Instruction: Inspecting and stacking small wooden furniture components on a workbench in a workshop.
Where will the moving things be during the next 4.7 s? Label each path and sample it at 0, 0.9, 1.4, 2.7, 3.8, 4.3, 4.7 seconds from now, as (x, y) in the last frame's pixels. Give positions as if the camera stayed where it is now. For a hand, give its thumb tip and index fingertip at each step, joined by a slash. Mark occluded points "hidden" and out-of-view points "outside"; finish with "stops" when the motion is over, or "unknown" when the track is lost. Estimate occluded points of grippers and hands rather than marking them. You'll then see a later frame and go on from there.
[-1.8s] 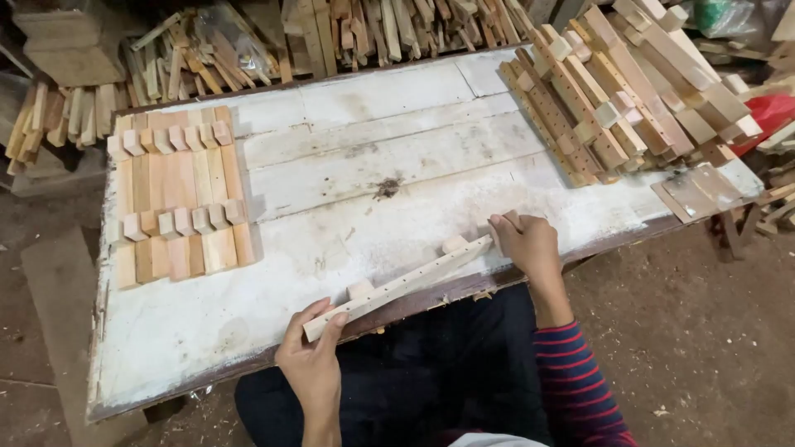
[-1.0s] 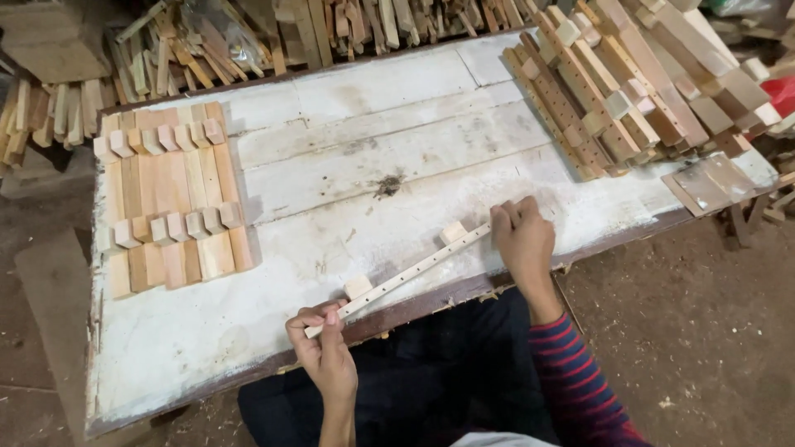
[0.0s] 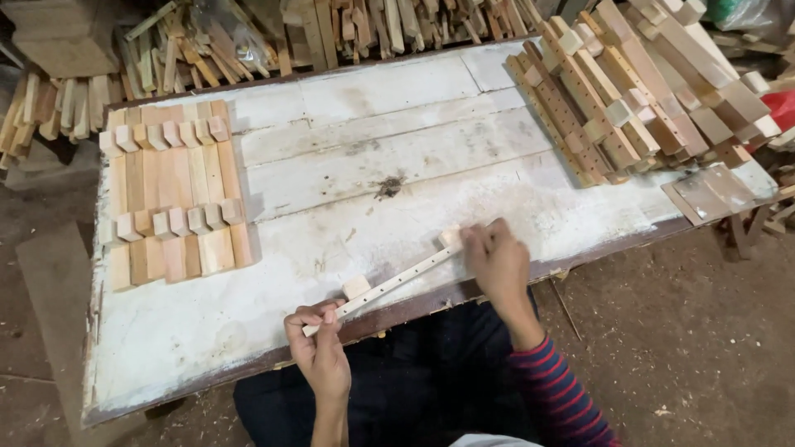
small folded piece of sandpaper: (464, 254) (489, 231) (492, 235) (480, 241) (488, 225) stops
left hand: (326, 315)/(319, 324) (328, 314)/(321, 323) (328, 315)/(320, 323) (330, 312)/(326, 308) stops
right hand: (467, 232)/(483, 252) (495, 213)/(506, 230) (496, 215)/(510, 228) (474, 227)/(491, 235) (495, 216)/(509, 233) (490, 214)/(502, 225) (494, 214)/(507, 230)

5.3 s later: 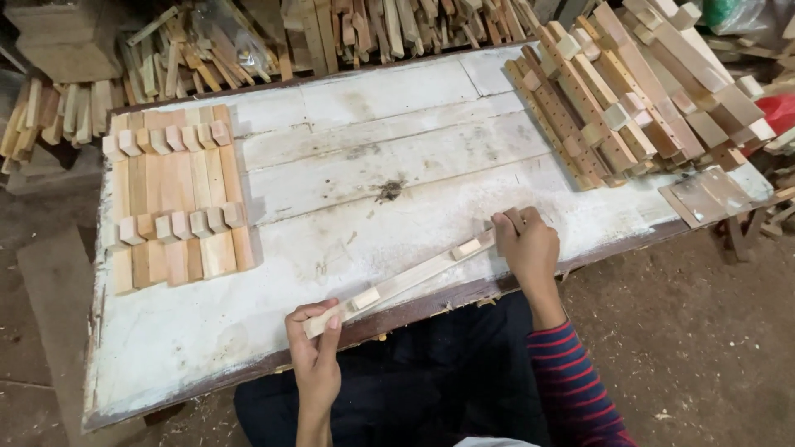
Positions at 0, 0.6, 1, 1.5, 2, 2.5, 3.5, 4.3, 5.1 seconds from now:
pale drilled wooden rail with two blocks: (405, 281) (406, 294) (403, 295) (404, 296) (403, 295) (404, 297) (430, 314) (436, 317) (426, 311)
small folded piece of sandpaper: (496, 231) (493, 254) (489, 251) (490, 250) (491, 249) (492, 248) (497, 268) (501, 264) (493, 274)
left hand: (332, 318)/(325, 311) (349, 332)/(338, 324) (350, 334)/(339, 327) (350, 334)/(339, 327) (351, 334)/(339, 326) (352, 335)/(341, 327) (379, 359)/(365, 368) (384, 367)/(373, 375) (372, 358)/(361, 359)
right hand: (499, 217)/(516, 231) (488, 236)/(513, 253) (486, 235)/(509, 251) (478, 236)/(485, 248) (470, 234)/(487, 245) (490, 230)/(509, 242) (489, 251)/(523, 266) (494, 249)/(519, 264) (492, 252)/(519, 281)

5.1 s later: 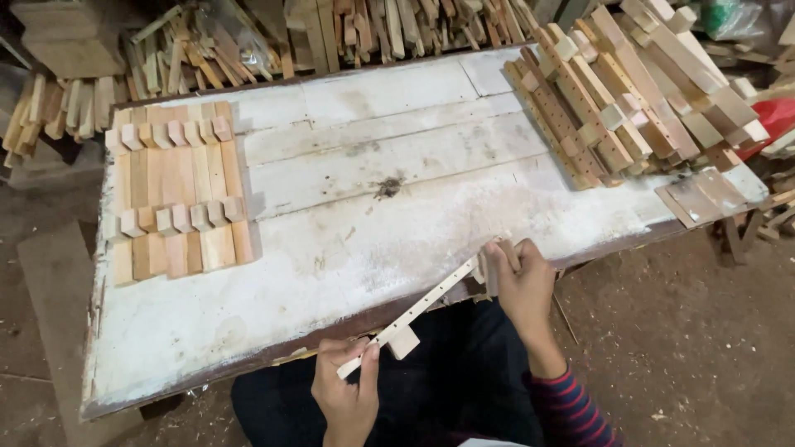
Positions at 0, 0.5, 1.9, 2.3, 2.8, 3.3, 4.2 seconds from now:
pale drilled wooden rail with two blocks: (426, 302) (432, 304) (402, 264) (271, 177) (254, 178) stops
small folded piece of sandpaper: (493, 267) (489, 273) (431, 302) (302, 209) (272, 194) (275, 190) (734, 132)
left hand: (372, 347)/(361, 348) (382, 356)/(369, 359) (406, 375)/(391, 333) (301, 269)/(295, 270) (274, 244)/(268, 243) (288, 249)/(266, 233) (725, 128)/(718, 135)
right hand: (492, 245)/(518, 274) (487, 251)/(513, 274) (410, 280)/(417, 303) (285, 199)/(299, 205) (261, 184)/(264, 176) (274, 180)/(275, 172) (752, 102)/(760, 108)

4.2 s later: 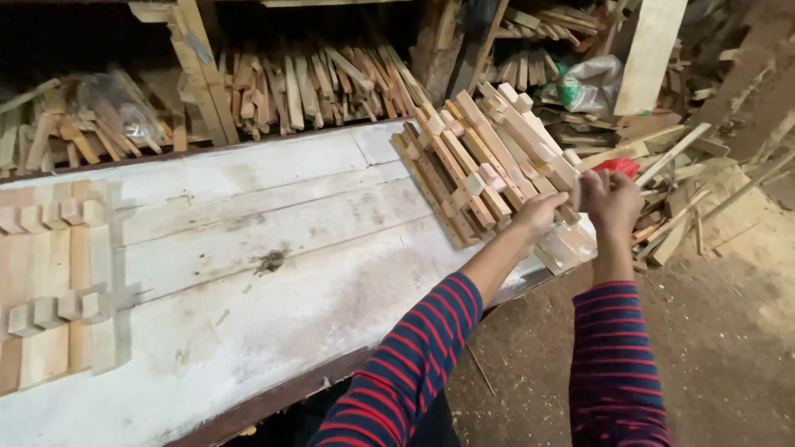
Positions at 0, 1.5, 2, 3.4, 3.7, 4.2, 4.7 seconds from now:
pinkish drilled wooden rail with two blocks: (547, 151) (288, 393) (265, 376) (271, 377) (277, 371) (268, 376) (272, 376)
small folded piece of sandpaper: (580, 194) (401, 305) (379, 319) (358, 329) (354, 328) (405, 310) (349, 340)
left hand: (569, 193)/(568, 198) (224, 421)/(258, 429) (173, 414)/(187, 443) (179, 415)/(200, 432) (176, 417)/(197, 435) (174, 416)/outside (178, 417)/(201, 430)
right hand: (586, 170)/(595, 174) (385, 297)/(408, 315) (369, 304)/(388, 325) (352, 318)/(368, 325) (341, 321)/(358, 326) (406, 294)/(421, 310) (337, 329)/(355, 329)

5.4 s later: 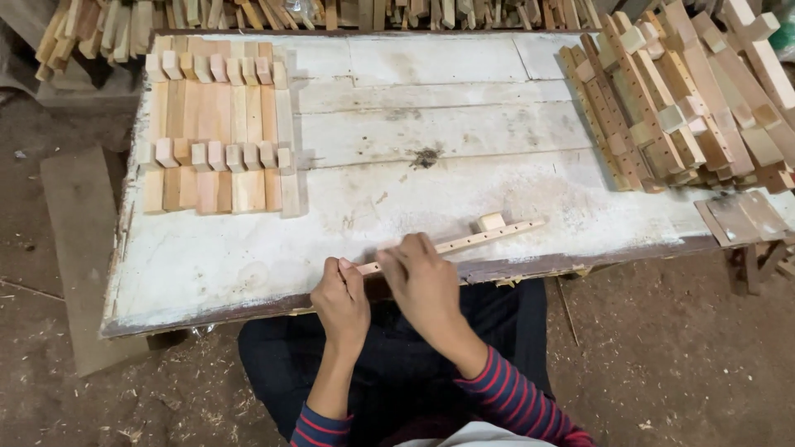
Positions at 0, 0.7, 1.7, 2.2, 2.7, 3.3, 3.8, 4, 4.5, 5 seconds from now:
pinkish drilled wooden rail with two blocks: (445, 247) (441, 247) (440, 249) (441, 248) (445, 255) (445, 258) (446, 259) (443, 256) (446, 258) (447, 263)
small folded piece of sandpaper: (390, 266) (448, 247) (535, 229) (496, 236) (536, 228) (532, 224) (537, 228) (523, 238) (540, 232) (502, 245)
left hand: (341, 262)/(351, 280) (339, 264)/(352, 280) (340, 264)/(346, 288) (343, 264)/(348, 288) (350, 275)/(351, 286) (353, 283)/(352, 277) (352, 283)/(351, 276) (350, 277)/(348, 268) (356, 274)/(353, 273) (361, 283)/(356, 290)
right hand: (378, 252)/(397, 265) (433, 239)/(451, 247) (533, 213)/(549, 236) (493, 222)/(502, 240) (534, 217)/(552, 236) (535, 215)/(551, 231) (539, 218)/(552, 237) (517, 226)/(538, 246) (543, 218)/(552, 234) (500, 225)/(518, 248)

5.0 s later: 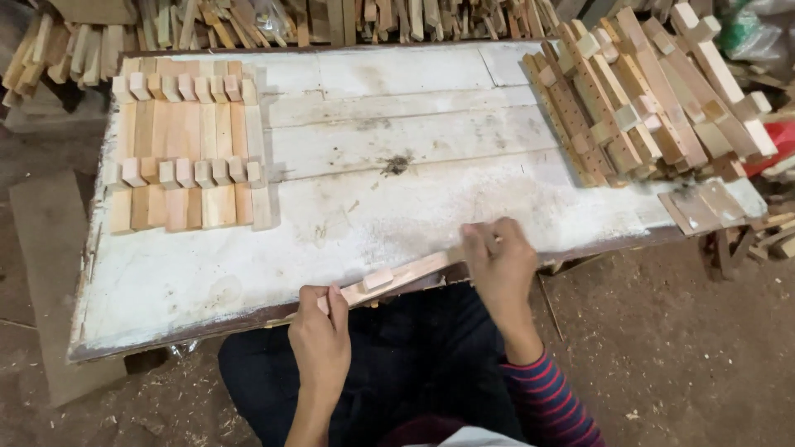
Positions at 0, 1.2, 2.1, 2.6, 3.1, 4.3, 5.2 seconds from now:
pinkish drilled wooden rail with two blocks: (420, 267) (423, 273) (424, 274) (430, 272) (437, 264) (419, 250) (420, 251)
small folded piece of sandpaper: (472, 246) (430, 272) (463, 263) (482, 256) (484, 272) (457, 233) (499, 206)
left hand: (335, 291)/(332, 299) (340, 300)/(337, 311) (345, 300)/(342, 314) (353, 300)/(348, 312) (361, 312)/(359, 303) (363, 291)/(351, 281) (363, 292)/(349, 285)
right hand: (469, 227)/(487, 249) (416, 264)/(437, 280) (448, 255)/(457, 262) (471, 241)/(481, 251) (479, 248)/(490, 267) (449, 216)/(467, 226) (494, 198)/(512, 215)

